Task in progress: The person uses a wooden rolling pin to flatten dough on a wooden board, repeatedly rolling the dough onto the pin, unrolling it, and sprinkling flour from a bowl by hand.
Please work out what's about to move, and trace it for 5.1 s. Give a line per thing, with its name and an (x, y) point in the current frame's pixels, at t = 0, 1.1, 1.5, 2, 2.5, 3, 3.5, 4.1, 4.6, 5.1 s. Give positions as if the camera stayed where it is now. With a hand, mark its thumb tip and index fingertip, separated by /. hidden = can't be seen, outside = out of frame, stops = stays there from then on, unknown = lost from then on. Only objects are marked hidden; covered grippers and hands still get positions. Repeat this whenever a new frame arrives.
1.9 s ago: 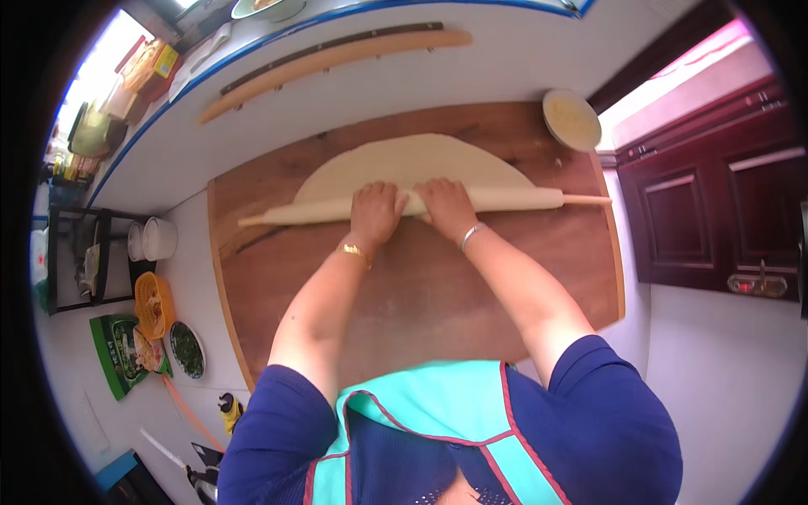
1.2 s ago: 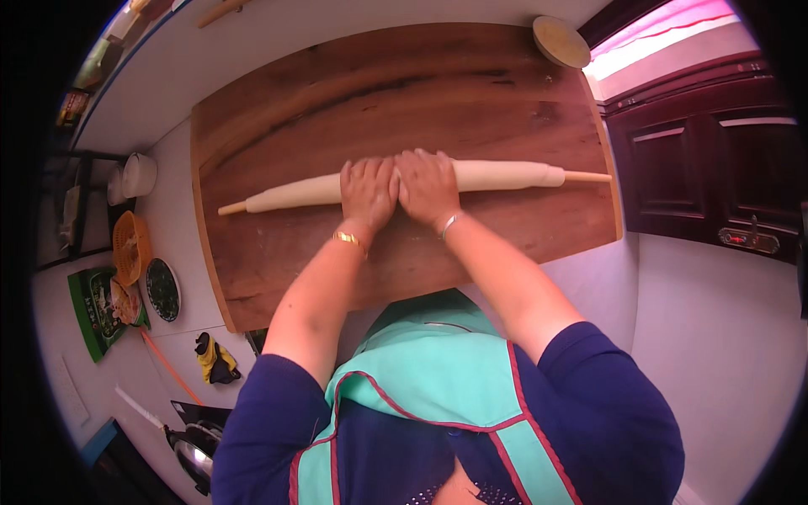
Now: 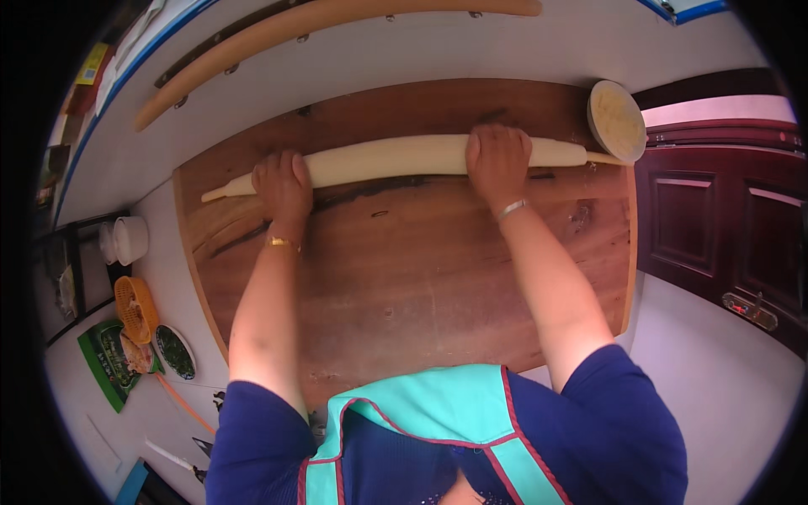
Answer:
long wooden rolling pin: (410, 155) (420, 284) (421, 233) (404, 170) (423, 231) (440, 320) (439, 283) (433, 190) (438, 191) (446, 331)
large pale dough sheet: (401, 155) (410, 285) (410, 233) (397, 172) (415, 231) (431, 320) (429, 283) (427, 190) (428, 191) (439, 330)
left hand: (297, 160)/(296, 161) (384, 274)/(378, 254) (331, 226)/(325, 215) (283, 160)/(284, 160) (328, 219)/(324, 224) (406, 311)/(401, 294) (366, 284)/(356, 263) (307, 180)/(306, 162) (303, 173)/(302, 180) (329, 286)/(319, 278)
right hand: (474, 137)/(480, 141) (418, 273)/(426, 258) (451, 209)/(455, 211) (479, 141)/(482, 146) (478, 205)/(483, 210) (442, 316)/(450, 302) (473, 281)/(477, 258) (521, 161)/(522, 161) (530, 172)/(531, 183) (531, 304)/(532, 303)

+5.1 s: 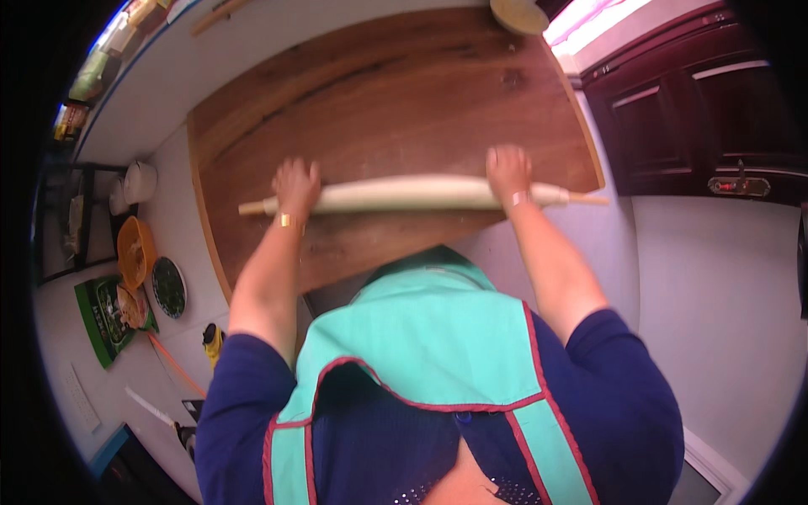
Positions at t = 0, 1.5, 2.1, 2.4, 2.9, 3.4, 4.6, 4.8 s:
long wooden rolling pin: (420, 193) (405, 67) (425, 207) (429, 180) (423, 137) (425, 89) (433, 128) (451, 99)
large pale dough sheet: (413, 193) (399, 67) (418, 206) (421, 179) (415, 137) (419, 90) (434, 79) (457, 63)
left hand: (312, 167)/(305, 166) (327, 63)/(324, 69) (338, 187)/(332, 190) (384, 172)/(382, 155) (323, 116)/(319, 105) (300, 72)/(297, 64) (355, 142)/(357, 117) (391, 95)/(397, 74)
right hand: (492, 154)/(495, 159) (457, 50)/(458, 58) (472, 185)/(476, 192) (432, 174)/(435, 162) (456, 113)/(458, 112) (495, 76)/(495, 71) (477, 143)/(474, 117) (507, 124)/(511, 105)

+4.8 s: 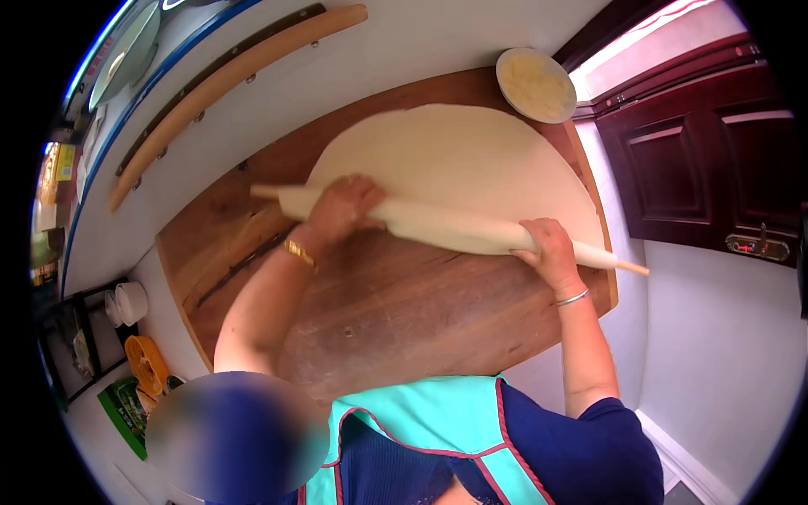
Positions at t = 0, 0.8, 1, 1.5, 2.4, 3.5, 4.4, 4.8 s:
long wooden rolling pin: (448, 229) (394, 295) (389, 317) (373, 367) (339, 341) (443, 319) (438, 327) (443, 345)
large pale dough sheet: (454, 183) (426, 240) (422, 264) (402, 319) (390, 341) (422, 307) (395, 256) (402, 285)
left hand: (373, 225)/(376, 197) (379, 266)/(378, 239) (356, 302)/(349, 283) (369, 373)/(362, 348) (362, 391)/(337, 378) (423, 383)/(411, 372) (358, 299)/(359, 287) (404, 354)/(405, 334)
right hand: (517, 252)/(523, 227) (394, 313)/(397, 278) (389, 347)/(392, 318) (394, 392)/(398, 369) (466, 385)/(467, 371) (479, 315)/(462, 314) (422, 281)/(416, 264) (442, 365)/(437, 332)

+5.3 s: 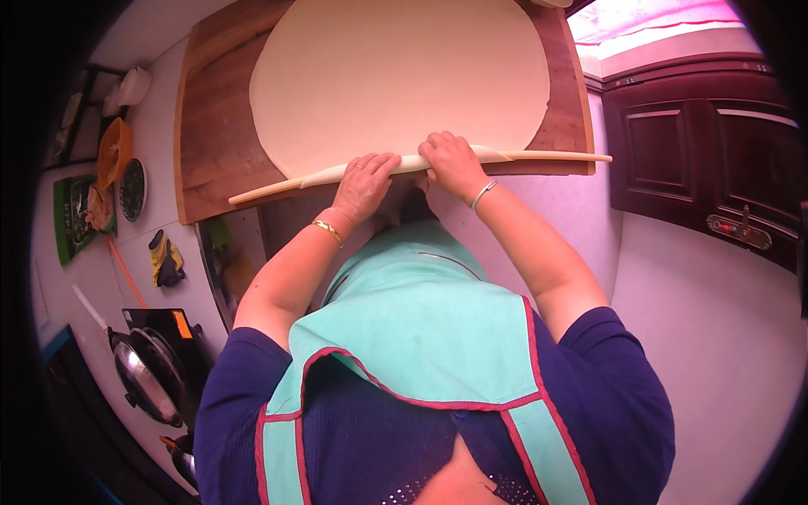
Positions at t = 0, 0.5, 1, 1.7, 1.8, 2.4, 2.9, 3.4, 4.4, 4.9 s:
long wooden rolling pin: (418, 162) (415, 171) (418, 172) (414, 164) (411, 153) (408, 100) (426, 124) (413, 130) (418, 88) (410, 94)
large pale dough sheet: (401, 78) (398, 89) (402, 91) (395, 88) (395, 79) (396, 42) (418, 43) (403, 46) (414, 33) (406, 30)
left hand: (386, 182)/(399, 157) (382, 181)/(393, 167) (384, 176)/(386, 165) (304, 191)/(287, 182) (294, 177)/(280, 167) (382, 74)/(378, 55) (335, 124)/(329, 100) (389, 130)/(384, 105) (340, 64)/(333, 50) (390, 84)/(384, 63)
right hand: (432, 167)/(429, 157) (432, 177)/(422, 162) (421, 182)/(408, 167) (399, 177)/(406, 139) (391, 151)/(403, 113) (389, 80)/(395, 53) (480, 113)/(494, 89) (399, 121)/(408, 96) (456, 62)/(467, 48) (396, 83)/(405, 63)

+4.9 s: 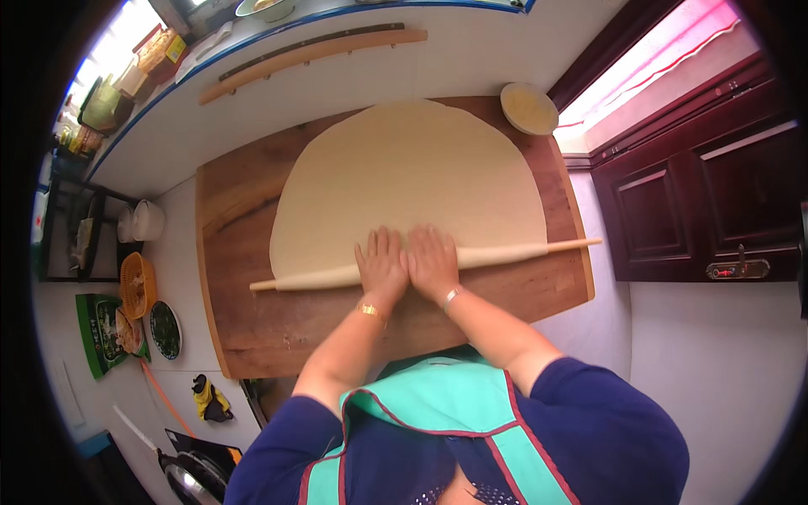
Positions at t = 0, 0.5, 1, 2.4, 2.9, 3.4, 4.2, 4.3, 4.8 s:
long wooden rolling pin: (423, 264) (420, 246) (408, 176) (415, 236) (413, 196) (406, 163) (414, 308) (410, 288) (398, 248)
large pale dough sheet: (408, 193) (409, 184) (400, 150) (405, 236) (403, 197) (398, 165) (404, 309) (400, 288) (388, 249)
left hand: (402, 253)/(393, 230) (328, 221)/(319, 196) (354, 146)/(348, 132) (367, 213)/(363, 196) (341, 193)/(336, 177) (340, 164)/(336, 161) (337, 279)/(330, 279) (347, 255)/(341, 253) (320, 251)/(314, 232)
right hand: (408, 255)/(413, 231) (484, 200)/(491, 180) (428, 148)/(430, 135) (424, 221)/(424, 206) (445, 180)/(448, 170) (442, 152)/(444, 151) (447, 268)/(454, 268) (419, 249)/(427, 254) (433, 232)/(432, 219)

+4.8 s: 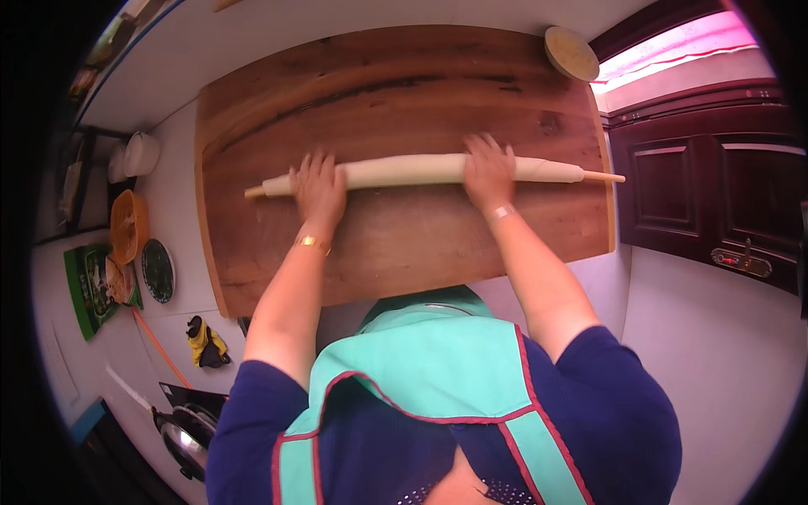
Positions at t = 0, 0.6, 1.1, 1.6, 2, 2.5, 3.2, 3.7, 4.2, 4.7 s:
long wooden rolling pin: (429, 169) (429, 122) (433, 81) (427, 253) (436, 216) (446, 162) (455, 83) (451, 139) (436, 210) (452, 176)
large pale dough sheet: (418, 169) (420, 122) (423, 80) (415, 252) (424, 214) (435, 161) (447, 81) (439, 135) (425, 207) (441, 173)
left hand: (341, 167)/(336, 146) (314, 111)/(309, 97) (343, 63)/(338, 69) (334, 230)/(329, 233) (391, 214)/(391, 191) (368, 147)/(366, 128) (385, 55)/(382, 51) (376, 107)/(369, 115) (407, 196)/(402, 191) (378, 151)/(376, 132)
right hand: (468, 156)/(467, 143) (511, 116)/(508, 107) (502, 71)/(505, 81) (489, 244)/(490, 249) (450, 216)/(456, 199) (486, 159)/(488, 148) (506, 82)/(507, 84) (500, 128)/(501, 139) (441, 206)/(445, 192) (492, 185)/(499, 174)

